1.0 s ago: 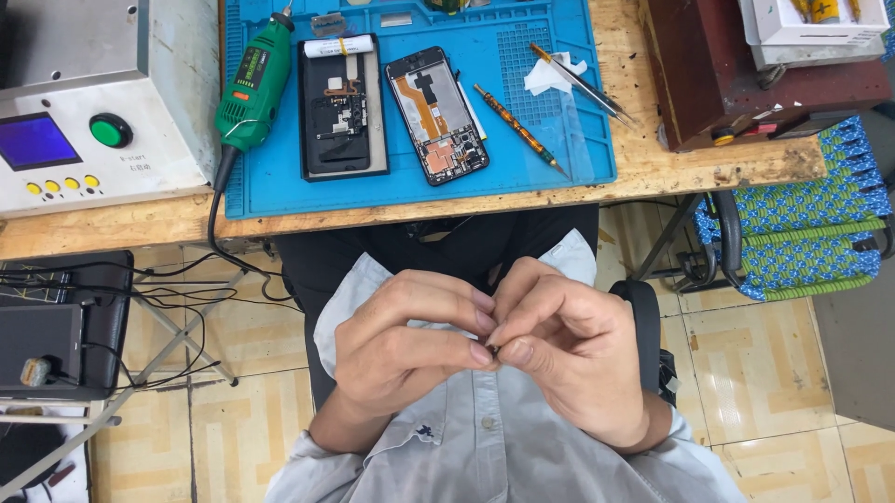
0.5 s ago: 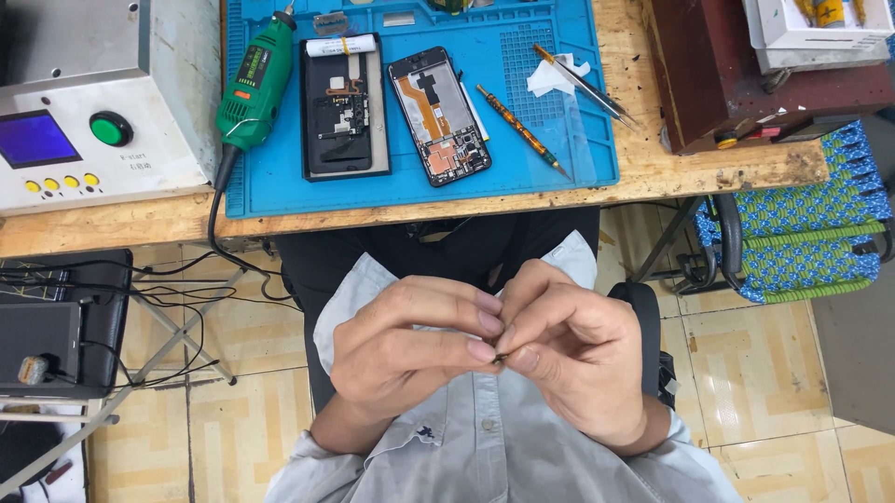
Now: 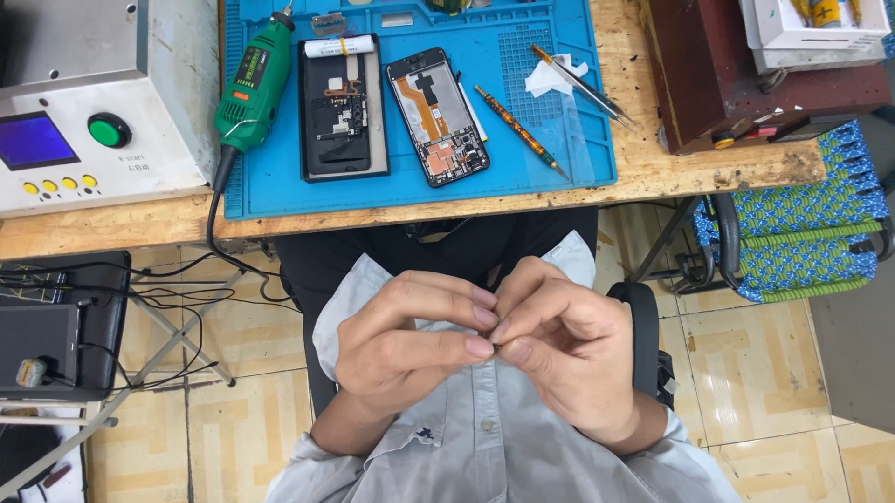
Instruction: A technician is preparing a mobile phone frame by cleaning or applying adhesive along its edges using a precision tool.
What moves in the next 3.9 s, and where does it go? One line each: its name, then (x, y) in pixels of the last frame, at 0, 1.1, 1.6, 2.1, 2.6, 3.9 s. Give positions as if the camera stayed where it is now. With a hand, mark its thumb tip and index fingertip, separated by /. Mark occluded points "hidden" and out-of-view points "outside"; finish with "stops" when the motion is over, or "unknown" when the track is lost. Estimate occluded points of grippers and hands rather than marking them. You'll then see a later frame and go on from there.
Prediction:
orange patterned precision knife: (520, 130) (531, 103) (607, 363) (563, 403) (519, 429) (516, 414)
tiny dark phone component: (495, 347) hidden (428, 360) (426, 367) (421, 363) (424, 352)
left hand: (480, 353)/(482, 340) (437, 287)/(427, 271) (429, 369)/(428, 342) (428, 379)/(411, 351) (425, 372)/(397, 352) (429, 366)/(402, 345)
right hand: (507, 346)/(501, 335) (551, 134)/(550, 122) (585, 389)/(574, 350) (523, 412)/(539, 384) (502, 433)/(512, 413) (498, 421)/(511, 401)

